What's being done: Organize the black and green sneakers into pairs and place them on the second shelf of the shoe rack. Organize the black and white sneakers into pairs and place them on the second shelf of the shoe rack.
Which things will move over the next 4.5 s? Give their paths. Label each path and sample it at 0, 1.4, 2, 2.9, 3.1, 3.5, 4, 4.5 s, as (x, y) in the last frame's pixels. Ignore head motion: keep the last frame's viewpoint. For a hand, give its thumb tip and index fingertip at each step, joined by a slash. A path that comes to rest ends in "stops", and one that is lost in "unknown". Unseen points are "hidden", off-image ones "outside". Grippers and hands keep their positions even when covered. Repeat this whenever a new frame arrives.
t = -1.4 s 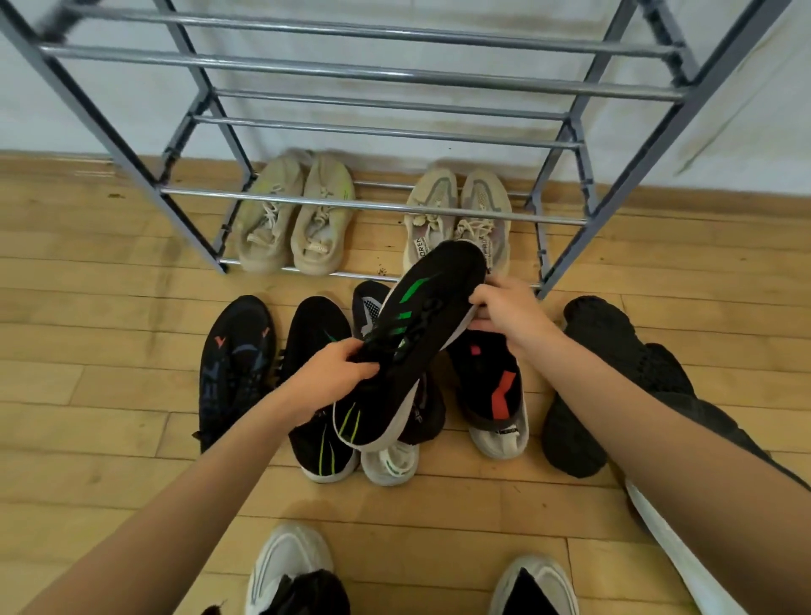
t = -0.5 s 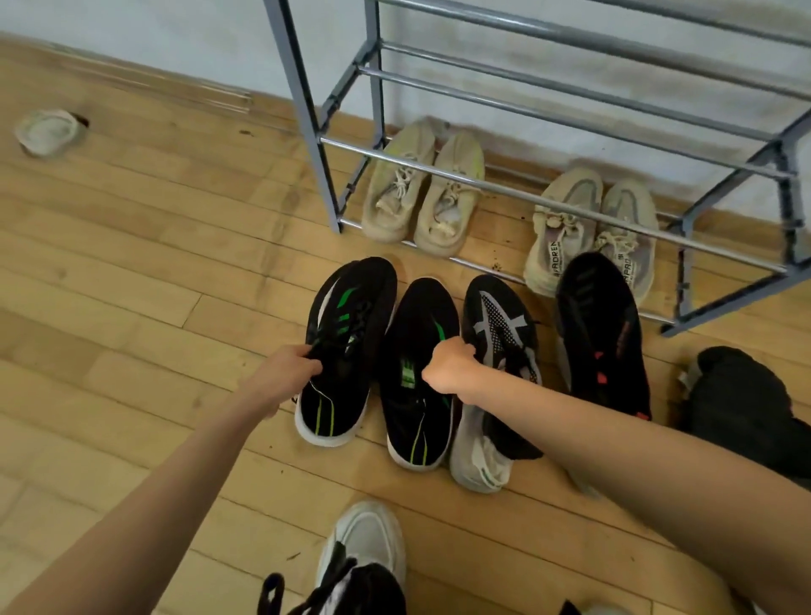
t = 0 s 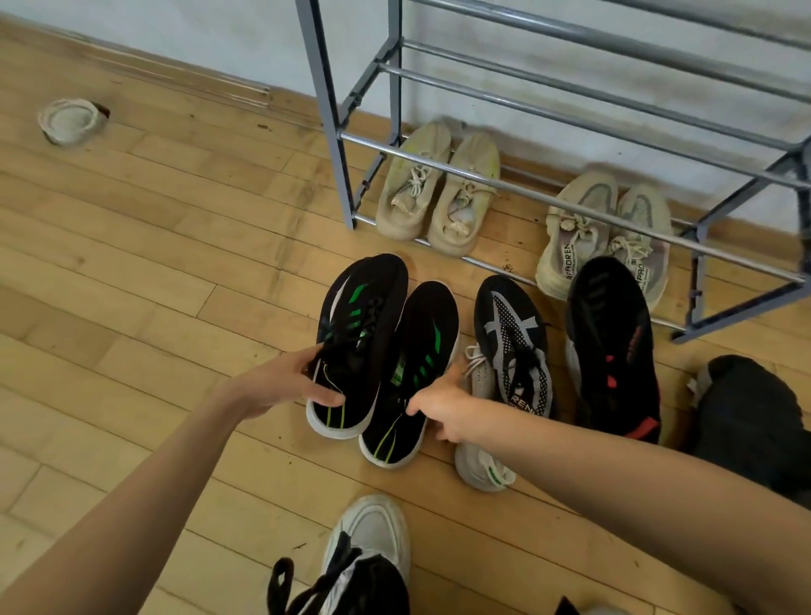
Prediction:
black and green sneaker: (355, 345) (428, 199) (403, 103) (398, 92) stops
black and green sneaker: (411, 375) (517, 228) (487, 118) stops
black and white patterned sneaker: (741, 418) (741, 418) (741, 418) (741, 418) (741, 418) (741, 418) (745, 460) outside
left hand: (346, 404)/(349, 358) (407, 280)/(396, 239) (382, 116)/(387, 107) (456, 186)/(460, 147) (541, 270)/(561, 233) (653, 420)/(665, 387) (669, 445)/(666, 411) (759, 480)/(735, 413)
right hand: (411, 412)/(450, 364) (530, 276)/(557, 209) (511, 148)/(517, 105) (515, 165)/(524, 138) (593, 245)/(592, 214) (733, 424)/(751, 389) (730, 437)/(792, 423) (774, 357)/(806, 368)

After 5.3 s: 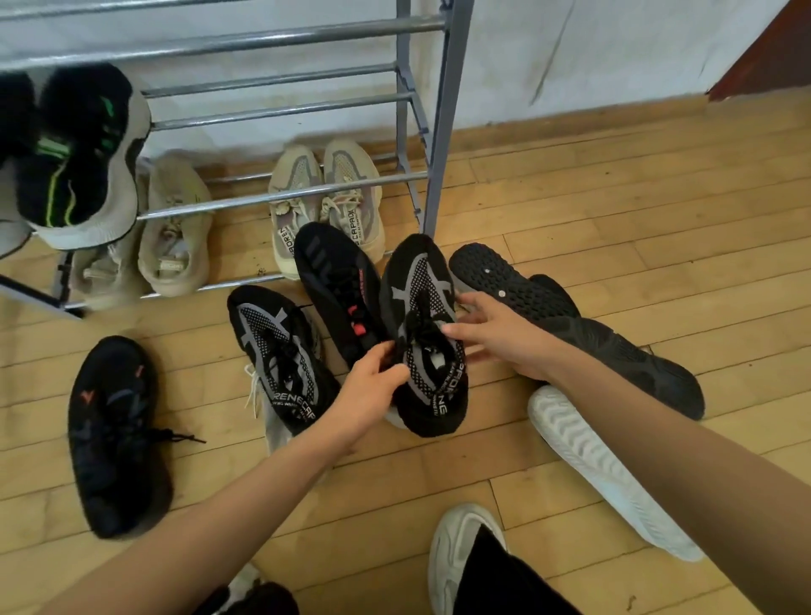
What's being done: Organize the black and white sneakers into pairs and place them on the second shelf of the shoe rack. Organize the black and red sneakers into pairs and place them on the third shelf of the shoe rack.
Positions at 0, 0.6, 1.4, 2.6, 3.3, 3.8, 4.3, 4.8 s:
black and white patterned sneaker: (424, 335) (214, 361) (207, 415) (211, 145) (254, 125) (263, 130) stops
black and white patterned sneaker: (284, 361) (297, 368) (278, 363) (327, 132) (342, 118) stops
left hand: (407, 368)/(408, 339) (211, 403)/(222, 369) (219, 479)/(202, 435) (210, 223)/(211, 183) (237, 164)/(244, 140) (235, 155)/(239, 138) (404, 262)/(413, 223) (466, 311)/(458, 274)
right hand: (437, 327)/(447, 293) (285, 354)/(303, 326) (285, 396)/(300, 355) (346, 169)/(355, 148) (364, 119)/(370, 110) (352, 127)/(372, 100) (449, 235)/(450, 185) (495, 322)/(519, 271)

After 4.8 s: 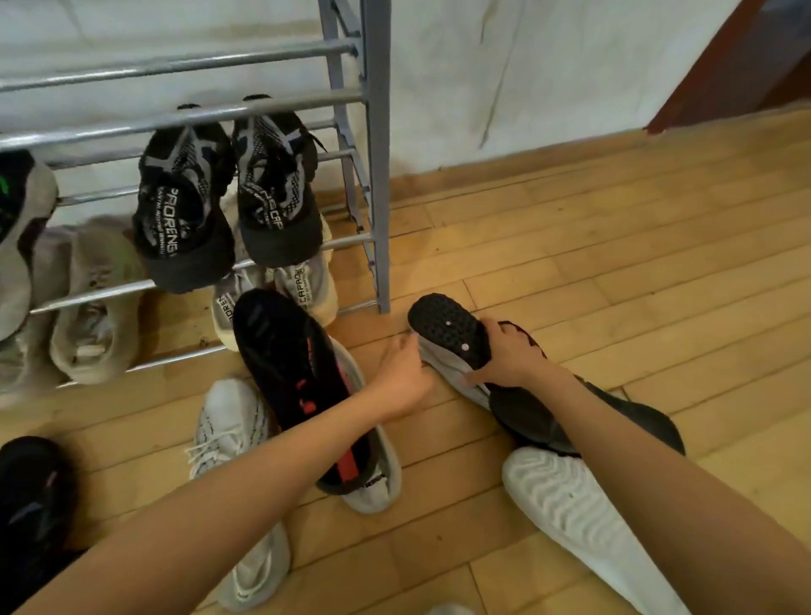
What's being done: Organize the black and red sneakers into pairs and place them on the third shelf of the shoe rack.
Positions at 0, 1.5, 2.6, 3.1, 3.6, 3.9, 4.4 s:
black and red sneaker: (589, 416) (517, 387) (397, 377) (288, 424) (205, 466) (204, 470) (170, 469)
black and red sneaker: (302, 387) (302, 387) (302, 387) (306, 387) (311, 387) (314, 385) (277, 399)
left hand: (428, 372)/(418, 329) (521, 432)/(484, 373) (388, 400)/(375, 363) (275, 474)/(246, 405) (182, 508)/(177, 476) (191, 535)/(184, 475) (159, 565)/(131, 489)
right hand: (461, 379)/(481, 319) (437, 308)/(468, 317) (425, 386)/(412, 353) (314, 436)/(307, 383) (322, 416)/(343, 386) (338, 414)/(334, 383) (328, 430)/(285, 388)

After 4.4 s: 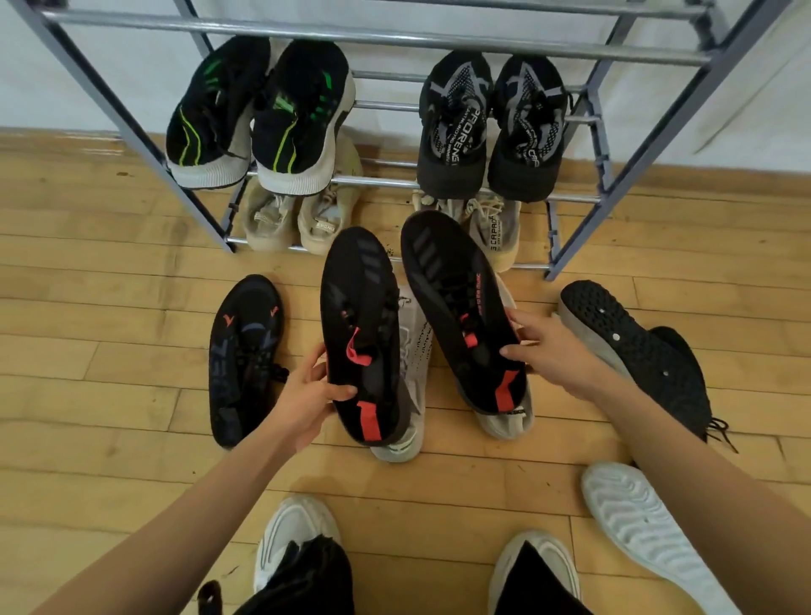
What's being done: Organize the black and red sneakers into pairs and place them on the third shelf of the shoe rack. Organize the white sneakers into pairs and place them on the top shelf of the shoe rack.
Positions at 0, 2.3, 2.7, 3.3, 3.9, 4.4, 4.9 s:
black and red sneaker: (364, 336) outside outside outside stops
black and red sneaker: (464, 313) outside outside stops
white knit sneaker with green tab: (408, 380) (408, 380) (408, 380) (408, 380) (403, 369) (414, 357) (426, 365)
white sneaker with black label: (509, 412) (509, 412) (509, 412) (509, 412) (509, 412) (492, 348) (502, 354)
left hand: (354, 397)/(344, 336) outside outside (315, 342)/(324, 321) (392, 397)/(376, 369) (387, 383)/(387, 358) (409, 400)/(402, 367)
right hand: (502, 352)/(487, 304) outside outside (401, 327)/(402, 296) (479, 357)/(492, 323) (514, 390)/(510, 375) (518, 399)/(510, 378)

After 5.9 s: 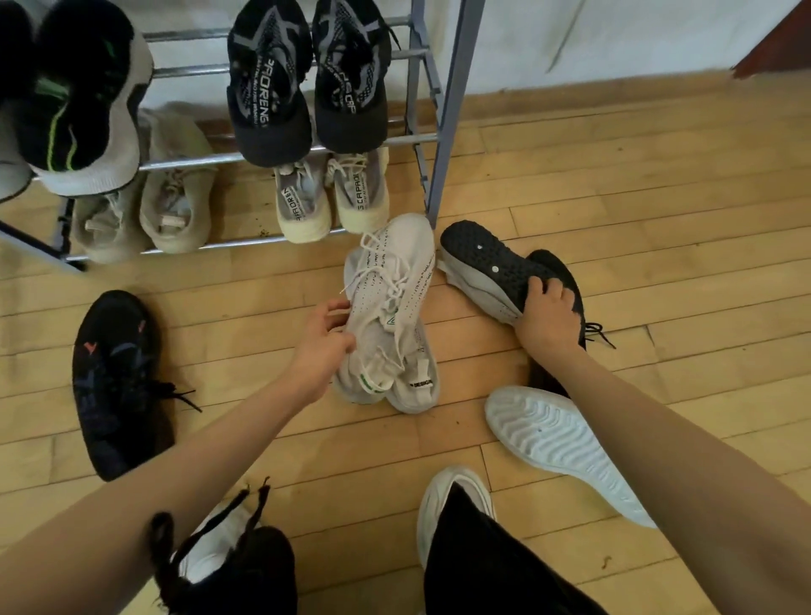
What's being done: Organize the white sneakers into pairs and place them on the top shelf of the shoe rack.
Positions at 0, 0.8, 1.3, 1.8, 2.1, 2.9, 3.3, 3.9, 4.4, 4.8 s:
white knit sneaker with green tab: (387, 308) (288, 334) (304, 335) (307, 333) (298, 321) (217, 93) outside outside outside outside
white knit sneaker with green tab: (498, 275) (439, 299) (430, 287) (433, 283) (416, 288) (340, 47) outside outside outside outside
left hand: (351, 347)/(353, 304) (273, 379)/(262, 344) (289, 381)/(279, 343) (298, 386)/(282, 337) (283, 386)/(265, 331) (180, 218)/(105, 91) outside outside outside outside
right hand: (522, 319)/(538, 281) (461, 272)/(449, 262) (444, 307)/(462, 301) (421, 300)/(428, 300) (435, 312)/(435, 287) (401, 46)/(418, 3) outside outside outside outside

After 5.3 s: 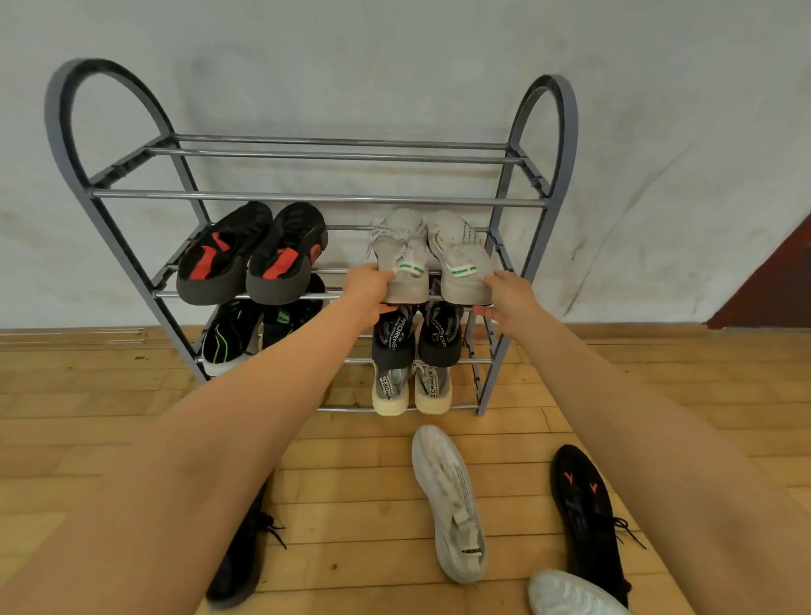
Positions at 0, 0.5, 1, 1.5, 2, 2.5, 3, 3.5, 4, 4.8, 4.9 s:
white sneaker with black label: (449, 503) (449, 503) (449, 493) (473, 504) (466, 511) (466, 511) (464, 507) (460, 497) (475, 393) (370, 108) (346, 97)
white sneaker with black label: (574, 595) (574, 595) (574, 595) (572, 559) (539, 508) (464, 458) (424, 478) (427, 481) (416, 426) (258, 102) (237, 96)
left hand: (393, 277)/(388, 269) (418, 396)/(403, 377) (449, 507)/(443, 503) (460, 535)/(459, 505) (459, 509)/(461, 504) (423, 503)/(415, 458) (387, 531)/(387, 520) (384, 546)/(387, 513) (375, 454)/(375, 415) (256, 196)/(256, 159) (239, 181)/(243, 152)
right hand: (482, 282)/(479, 276) (469, 386)/(479, 370) (456, 512)/(469, 505) (552, 608)/(543, 569) (506, 481)/(519, 479) (462, 413)/(459, 421) (467, 541)/(478, 540) (471, 540)/(475, 530) (483, 446)/(490, 422) (394, 168)/(383, 166) (375, 155)/(364, 157)

